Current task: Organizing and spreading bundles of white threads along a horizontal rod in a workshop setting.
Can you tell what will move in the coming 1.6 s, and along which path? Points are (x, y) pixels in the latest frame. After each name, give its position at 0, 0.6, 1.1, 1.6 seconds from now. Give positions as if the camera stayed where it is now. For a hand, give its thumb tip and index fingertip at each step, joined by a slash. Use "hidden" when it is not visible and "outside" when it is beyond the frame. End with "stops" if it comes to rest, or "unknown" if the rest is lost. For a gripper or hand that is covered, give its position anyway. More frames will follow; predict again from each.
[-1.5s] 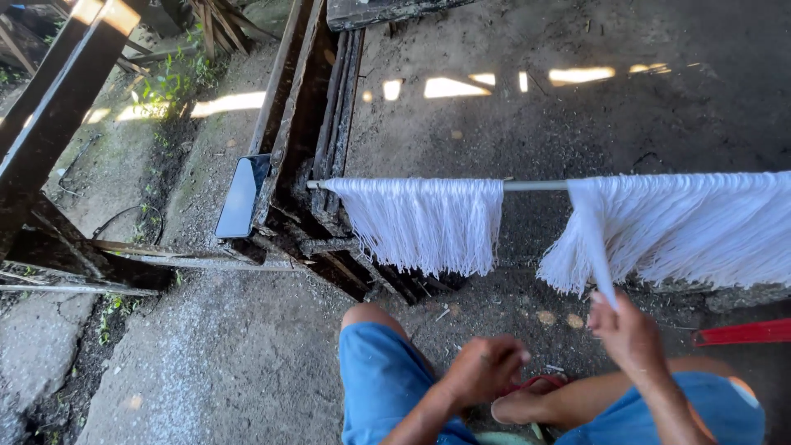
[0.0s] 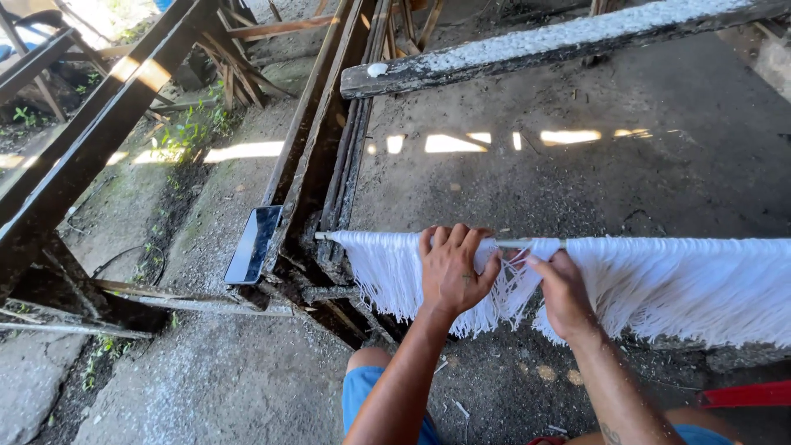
small bundle of white threads: (548, 266) (546, 312) (565, 341) (537, 323)
left hand: (492, 253)/(486, 237) (501, 262)/(494, 234) (486, 325)/(492, 322) (546, 336)/(538, 338)
right hand: (523, 254)/(525, 248) (537, 347)/(523, 363) (569, 391)/(551, 406) (557, 340)/(539, 331)

